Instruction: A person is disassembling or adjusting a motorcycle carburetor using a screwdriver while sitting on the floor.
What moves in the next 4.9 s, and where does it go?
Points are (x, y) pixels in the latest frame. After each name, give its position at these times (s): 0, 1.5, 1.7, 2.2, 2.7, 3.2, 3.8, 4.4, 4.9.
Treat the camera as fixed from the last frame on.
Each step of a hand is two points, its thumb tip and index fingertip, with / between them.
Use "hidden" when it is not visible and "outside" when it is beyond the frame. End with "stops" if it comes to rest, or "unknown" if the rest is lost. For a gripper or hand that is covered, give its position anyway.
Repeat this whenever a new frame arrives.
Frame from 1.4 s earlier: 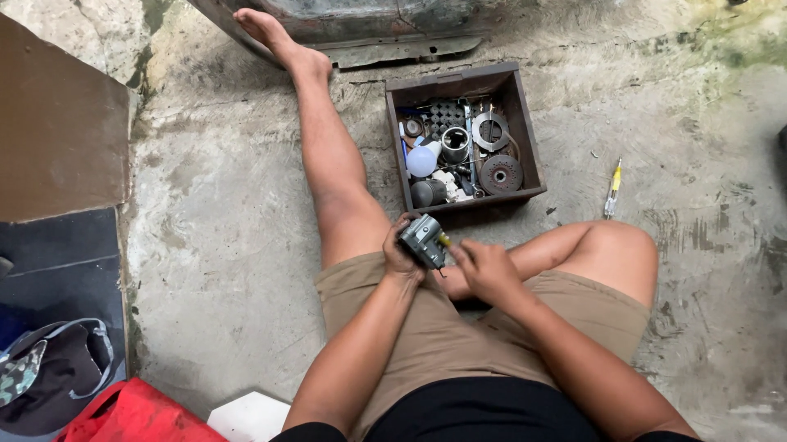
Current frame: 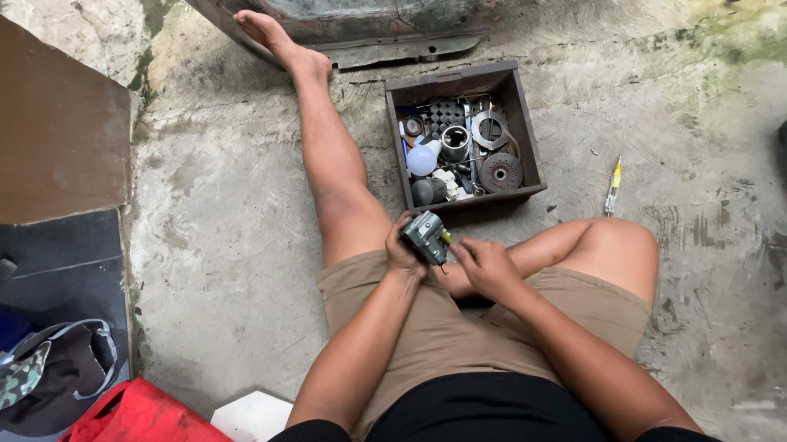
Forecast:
grey metal carburetor: (424, 238) (439, 245) (439, 247) (441, 250) (440, 248) (439, 249) (437, 248) stops
small yellow brush: (450, 242) (450, 237) (454, 238) (455, 242) (458, 235) (464, 234) (454, 246) (452, 243) (448, 241)
left hand: (407, 218)/(418, 214) (428, 226)/(442, 227) (428, 226)/(444, 228) (429, 230)/(443, 232) (427, 224)/(443, 230) (424, 227)/(442, 231) (424, 227)/(440, 230) (416, 220)/(426, 219) (420, 223)/(429, 219)
right hand: (453, 251)/(464, 267) (459, 241)/(470, 258) (465, 238)/(470, 256) (462, 246)/(476, 262) (464, 243)/(475, 260) (468, 240)/(483, 258) (461, 250)/(471, 268) (458, 248)/(467, 264) (456, 248)/(462, 255)

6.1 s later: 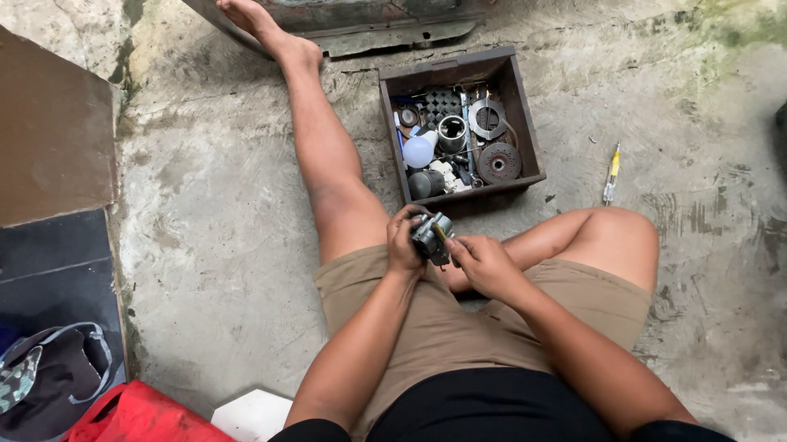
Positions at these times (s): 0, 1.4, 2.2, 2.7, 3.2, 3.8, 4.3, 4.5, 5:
small yellow brush: (444, 237) (462, 220) (454, 241) (465, 230) (464, 227) (449, 232) (457, 217) stops
right hand: (450, 242)/(457, 265) (467, 234)/(476, 242) (466, 245)/(477, 252) (469, 243)/(482, 249) (467, 243)/(476, 251) (457, 240)/(467, 251) (461, 230)/(471, 240) (458, 235)/(471, 246) (457, 231)/(466, 247)

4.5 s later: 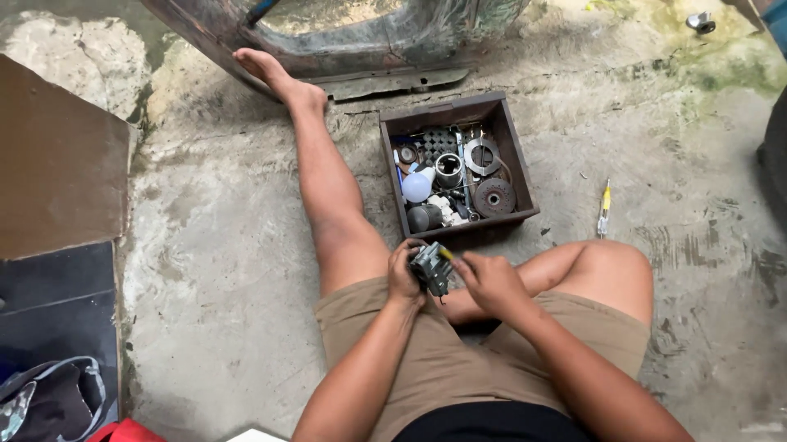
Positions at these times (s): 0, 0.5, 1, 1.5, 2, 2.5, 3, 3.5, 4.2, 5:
left hand: (415, 249)/(426, 245) (416, 248)/(426, 245) (416, 249)/(426, 245) (423, 252)/(432, 248) (425, 253)/(436, 249) stops
right hand: (455, 270)/(468, 281) (454, 266)/(463, 282) (453, 262)/(463, 279) (454, 262)/(468, 278) (456, 260)/(470, 277) (455, 264)/(470, 282) (455, 264)/(472, 284) (460, 257)/(477, 276) (454, 257)/(467, 273) (466, 258)/(481, 274)

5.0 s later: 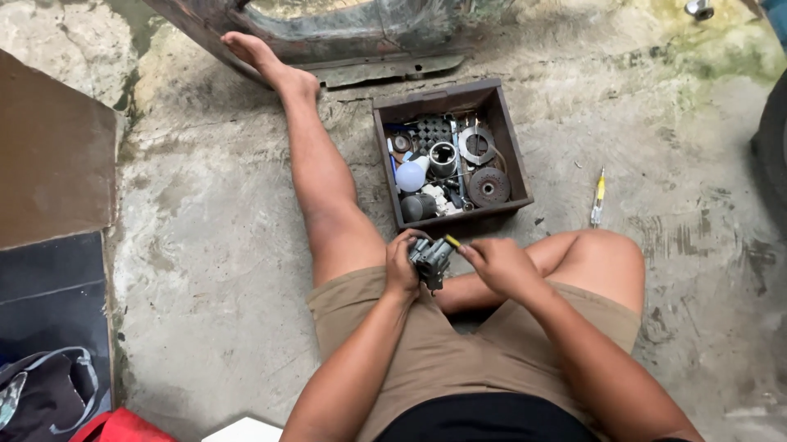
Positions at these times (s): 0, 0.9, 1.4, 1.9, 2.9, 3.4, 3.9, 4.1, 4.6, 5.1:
small yellow brush: (457, 244) (449, 245) (446, 248) (437, 265) (439, 267) (436, 265) (448, 248) (445, 254) (448, 249) (442, 261)
left hand: (415, 239)/(433, 241) (404, 232)/(413, 230) (398, 235)/(406, 229) (400, 234)/(409, 229) stops
right hand: (465, 244)/(480, 261) (451, 259)/(459, 269) (448, 256)/(459, 270) (447, 264)/(458, 275) (443, 272)/(457, 290) (443, 269)/(455, 291) (449, 261)/(461, 274) (447, 262)/(459, 277) stops

